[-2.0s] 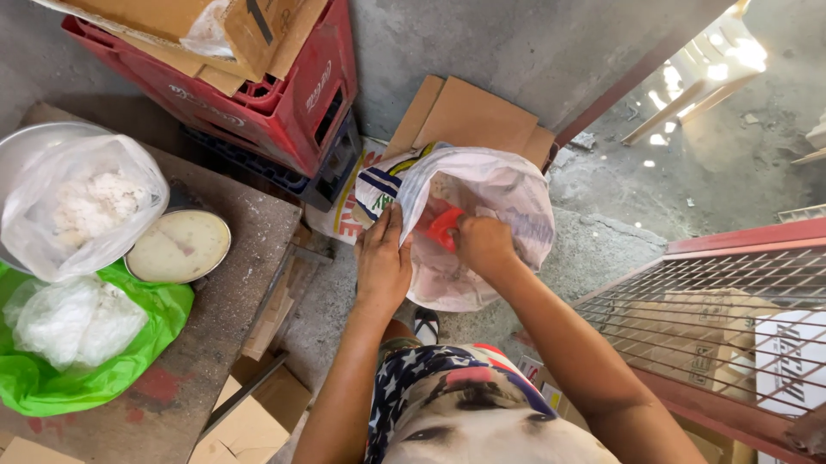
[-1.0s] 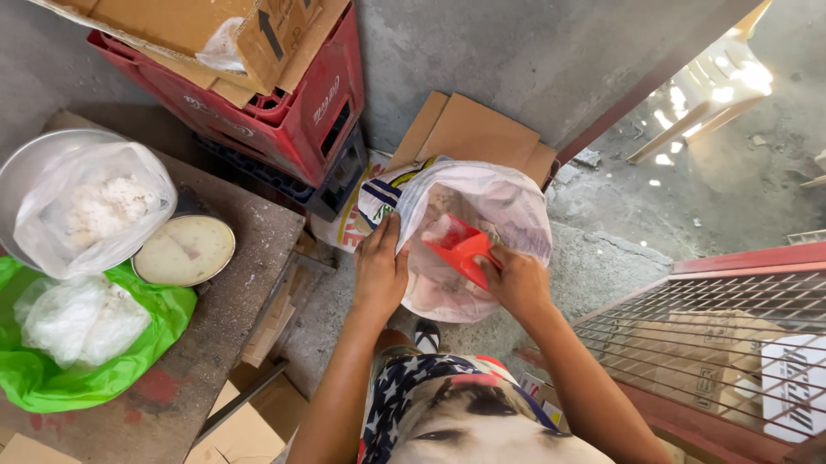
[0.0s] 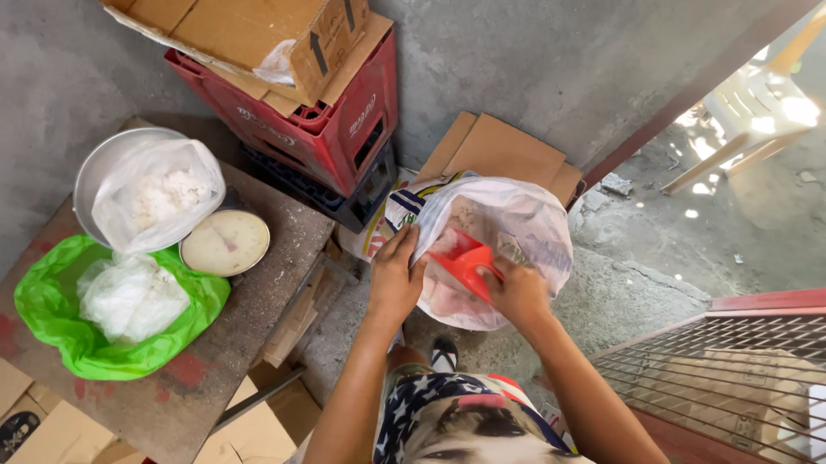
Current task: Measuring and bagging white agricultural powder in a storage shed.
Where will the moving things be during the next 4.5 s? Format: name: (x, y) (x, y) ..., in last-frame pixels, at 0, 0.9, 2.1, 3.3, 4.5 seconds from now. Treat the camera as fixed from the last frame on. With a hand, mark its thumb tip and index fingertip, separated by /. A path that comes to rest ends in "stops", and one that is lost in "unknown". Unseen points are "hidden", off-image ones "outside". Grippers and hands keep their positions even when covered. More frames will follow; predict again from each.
red plastic scoop: (466, 262) (281, 240) (274, 213) (463, 257) (468, 236)
left hand: (423, 259)/(415, 227) (183, 281)/(150, 256) (233, 277)/(206, 246) (419, 242)/(409, 214) (419, 239)/(413, 210)
right hand: (480, 271)/(492, 269) (319, 242)/(335, 231) (307, 223)/(322, 219) (471, 264)/(487, 267) (471, 243)/(484, 245)

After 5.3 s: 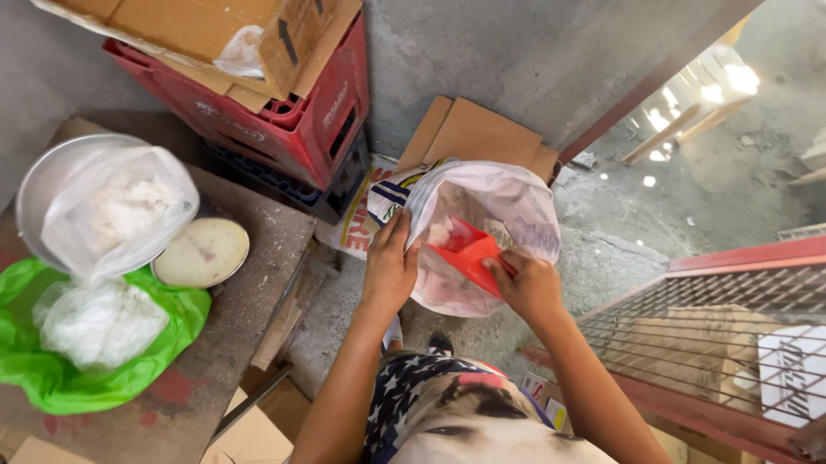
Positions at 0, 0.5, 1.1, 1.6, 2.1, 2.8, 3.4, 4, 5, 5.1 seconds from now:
red plastic scoop: (470, 253) (465, 282) (157, 252) (97, 210) (248, 226) (493, 257) (432, 298) hidden hidden hidden
clear plastic bag of white powder: (121, 213) (121, 213) (121, 213) (112, 210) (118, 204) (118, 204) (118, 204) (111, 209) (58, 178) (66, 178)
left hand: (415, 242)/(407, 211) (370, 284)/(352, 252) (116, 285)/(75, 260) (109, 251)/(87, 229) (246, 280)/(219, 245) (417, 262)/(401, 227) (238, 298)/(201, 276) (98, 274)/(52, 252) outside (40, 195)/outside
right hand: (486, 264)/(498, 260) (508, 295)/(517, 279) (200, 240)/(229, 220) (138, 211)/(168, 200) (292, 231)/(314, 218) (509, 256)/(524, 250) (348, 240)/(350, 222) (152, 143)/(152, 130) (58, 152)/(54, 138) (35, 136)/(34, 134)

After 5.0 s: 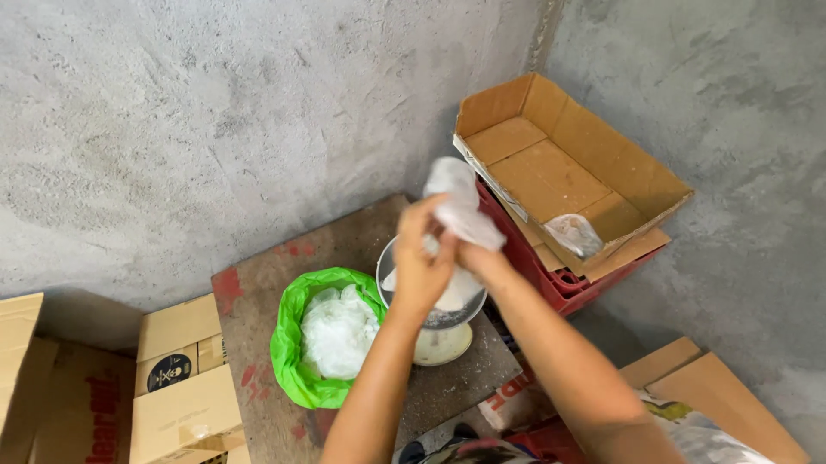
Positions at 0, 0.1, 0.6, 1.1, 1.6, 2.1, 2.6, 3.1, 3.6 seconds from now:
clear plastic bag of white powder: (449, 251) (447, 251) (436, 275) (442, 289) (437, 279) (439, 293) (436, 291) (430, 297) (453, 285)
left hand: (454, 233)/(449, 204) (448, 263)/(407, 219) (439, 284)/(446, 278) (432, 278)/(436, 270) (420, 271)/(423, 281) (427, 274)/(428, 268) (431, 270)/(432, 274) (424, 268)/(425, 272) (444, 260)/(448, 258)
right hand: (439, 226)/(437, 214) (441, 214)/(436, 209) (438, 239)/(422, 188) (453, 267)/(440, 266) (491, 251)/(482, 258) (450, 263)/(441, 255) (470, 245)/(426, 241) (455, 303)/(448, 293) (413, 360)/(402, 376)

